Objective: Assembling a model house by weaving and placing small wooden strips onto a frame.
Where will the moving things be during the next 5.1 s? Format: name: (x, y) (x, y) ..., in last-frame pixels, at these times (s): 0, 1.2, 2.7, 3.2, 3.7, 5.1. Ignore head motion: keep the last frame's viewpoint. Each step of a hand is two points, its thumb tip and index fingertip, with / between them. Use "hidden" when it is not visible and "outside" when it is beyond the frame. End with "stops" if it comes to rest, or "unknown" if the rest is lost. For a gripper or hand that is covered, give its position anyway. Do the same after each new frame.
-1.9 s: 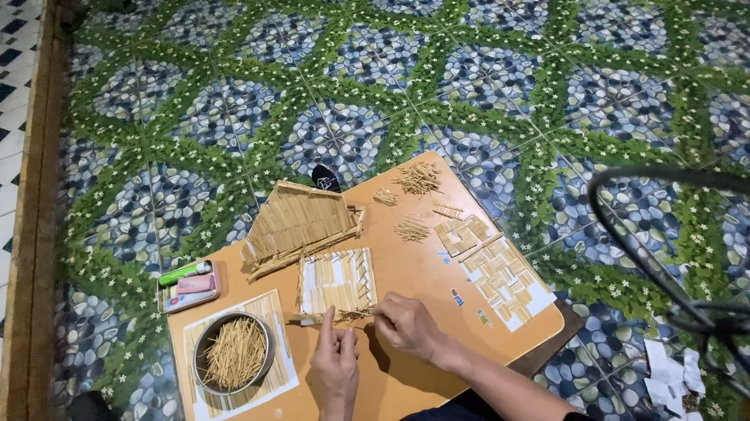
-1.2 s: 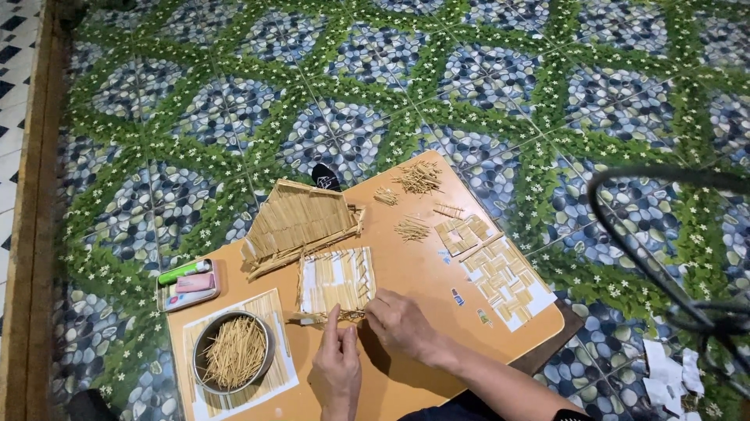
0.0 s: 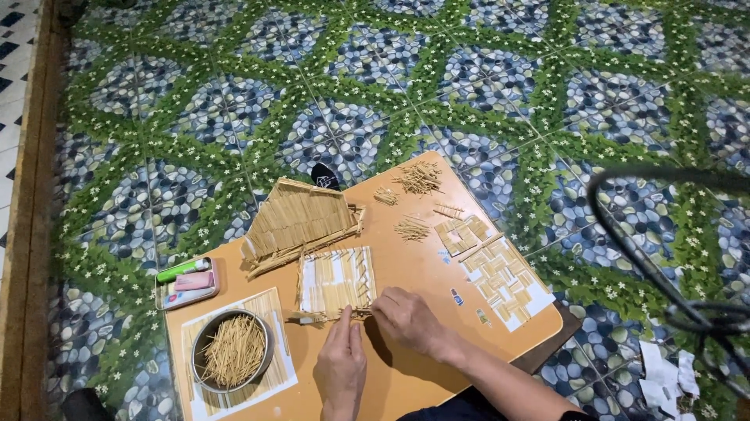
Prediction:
left hand: (355, 328)/(349, 309) (357, 327)/(350, 309) (356, 330)/(350, 309) (355, 329)/(349, 308) (354, 328)/(351, 310) (230, 375)/(218, 378)
right hand: (376, 309)/(378, 312) (372, 296)/(375, 296) (371, 296)/(373, 300) (376, 300)/(372, 299) (373, 308)/(370, 306) (365, 309)/(360, 305)

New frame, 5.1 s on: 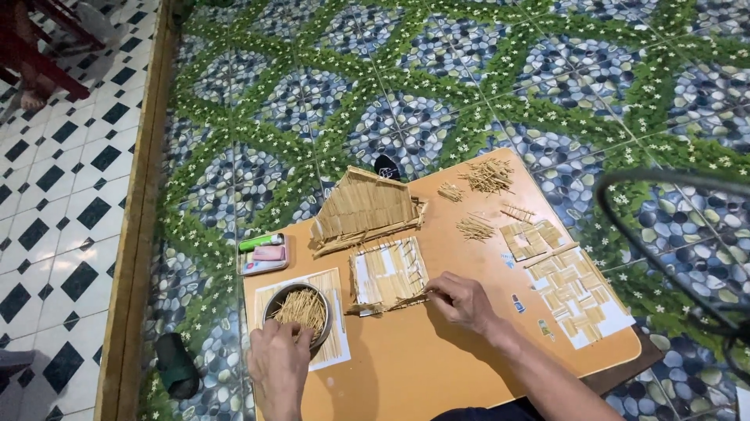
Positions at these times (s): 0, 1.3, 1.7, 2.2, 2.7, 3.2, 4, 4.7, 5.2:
thin wooden strip: hidden (415, 338) (424, 336) (429, 329) (429, 302) (429, 299) (431, 299) hidden hidden
left hand: (308, 331)/(299, 332) (407, 356)/(410, 361) (411, 354)/(411, 353) (421, 343)/(420, 339) (415, 322)/(409, 303) (409, 314)/(407, 296) (410, 307)/(412, 293) (419, 316)/(416, 304) (430, 322)/(430, 308)
right hand: (434, 295)/(429, 291) (440, 328)/(431, 314) (441, 323)/(443, 325) (443, 320)/(445, 324) (449, 305)/(452, 311) (452, 296)/(454, 298) (449, 286)/(453, 284) stops

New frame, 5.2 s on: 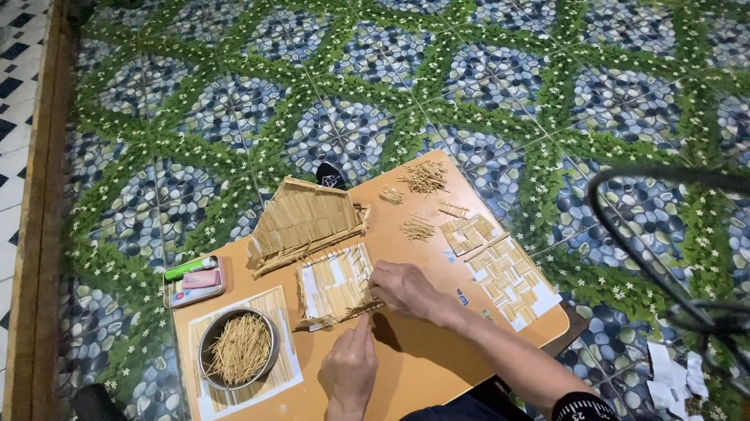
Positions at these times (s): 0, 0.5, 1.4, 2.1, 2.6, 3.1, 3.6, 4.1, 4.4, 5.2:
left hand: (365, 330)/(364, 315) (362, 329)/(353, 307) (358, 310)/(357, 305) (364, 309)/(359, 308) (367, 306)/(359, 308) (349, 327)/(335, 312) (351, 318)/(344, 309) (350, 323)/(334, 305) (354, 328)/(349, 306) (354, 368)/(346, 360)
right hand: (373, 291)/(377, 291) (373, 290)/(376, 290) (379, 295)/(384, 299) (381, 300)/(387, 305) (384, 302)/(388, 301) (383, 304)/(384, 302) (380, 305)/(384, 303) (379, 307)/(380, 303) (377, 307)/(377, 305) (382, 303)/(382, 302)

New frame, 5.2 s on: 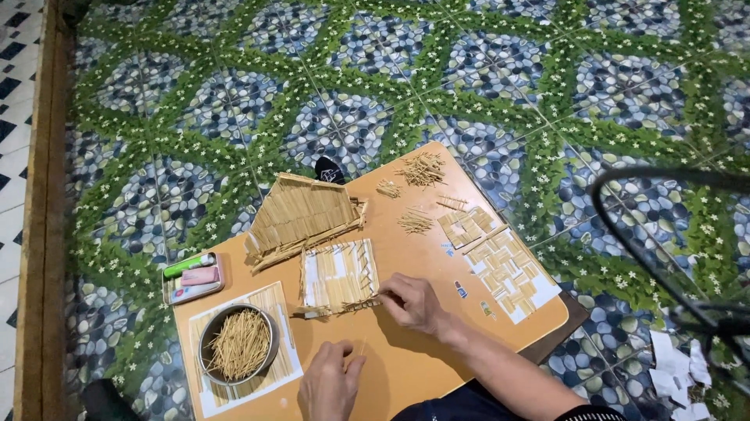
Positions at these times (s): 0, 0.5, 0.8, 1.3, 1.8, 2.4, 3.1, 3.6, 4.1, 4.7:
thin wooden strip: (360, 350) (358, 346) (355, 345) (354, 346) (361, 332) (360, 305) (358, 305) (363, 305) (364, 303) (362, 298)
left hand: (357, 361)/(349, 354) (350, 359)/(349, 358) (341, 358)/(340, 358) (345, 362)/(341, 350) (347, 338)/(348, 339) (352, 318)/(340, 298) (350, 322)/(342, 304) (355, 321)/(354, 302) (359, 319)/(355, 302) (360, 309)/(358, 309)
right hand: (383, 297)/(382, 296) (371, 335)/(372, 336) (370, 338)/(370, 338) (369, 332)/(374, 334) (374, 331)/(377, 330) (380, 307)/(385, 311) (374, 305)/(379, 310) (372, 305)/(379, 307) (377, 310)/(380, 307) (377, 302)/(381, 302)

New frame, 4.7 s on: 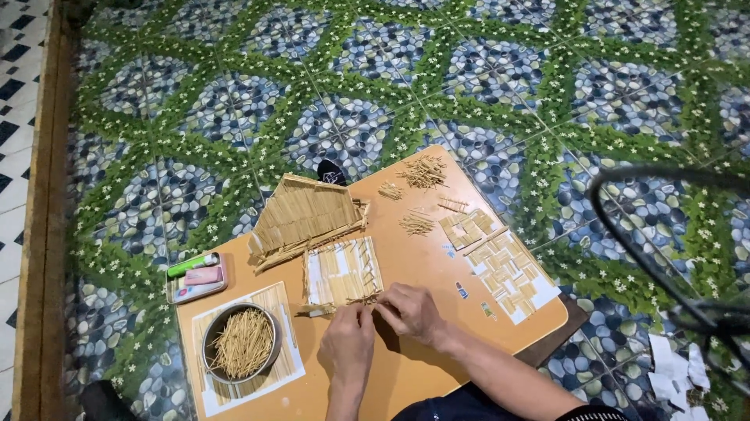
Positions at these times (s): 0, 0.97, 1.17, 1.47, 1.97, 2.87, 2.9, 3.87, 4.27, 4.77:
small bunch of thin wooden strips: hidden hidden hidden hidden hidden (219, 348) (219, 348) (346, 355) (348, 347) (352, 353)
left hand: (362, 312)/(361, 312) (282, 382)/(281, 374) (234, 394)/(230, 389) (232, 380)/(224, 374) (258, 349)/(252, 348) (219, 349)/(219, 342) (218, 349)/(218, 342) (335, 353)/(335, 345) (337, 352)/(343, 344) (348, 364)/(350, 355)
right hand: (379, 305)/(383, 304) (358, 351)/(349, 344) (355, 347)/(346, 347) (361, 351)/(348, 351) (354, 350)/(346, 350) (348, 349)/(346, 352) (348, 349)/(346, 352) (352, 366)/(351, 355) (367, 349)/(364, 351) (366, 346)/(353, 336)

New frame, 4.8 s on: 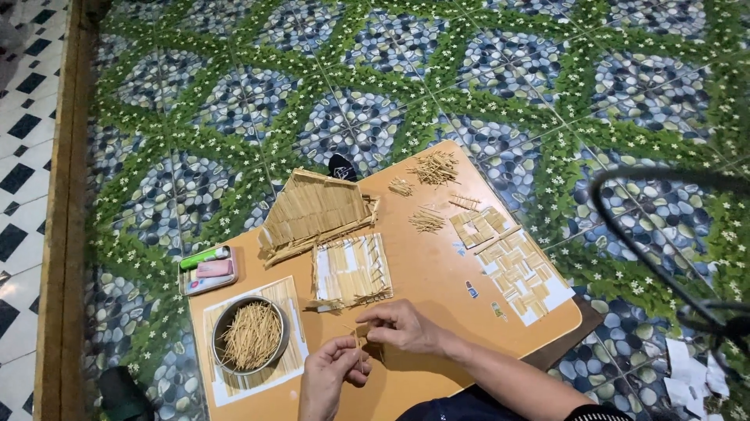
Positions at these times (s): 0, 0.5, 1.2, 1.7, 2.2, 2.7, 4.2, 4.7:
left hand: (355, 353)/(358, 345) (357, 355)/(363, 350) (336, 362)/(337, 352) (353, 369)/(352, 364) (373, 356)/(371, 347) (374, 333)/(371, 333) (367, 307)/(360, 290) (367, 306)/(361, 291)
right hand: (373, 337)/(360, 326) (374, 333)/(371, 335) (382, 323)/(376, 322) (396, 317)/(386, 315) (400, 317)/(398, 314) (400, 319)/(398, 316) (403, 288)/(400, 288) (395, 298)/(394, 301)

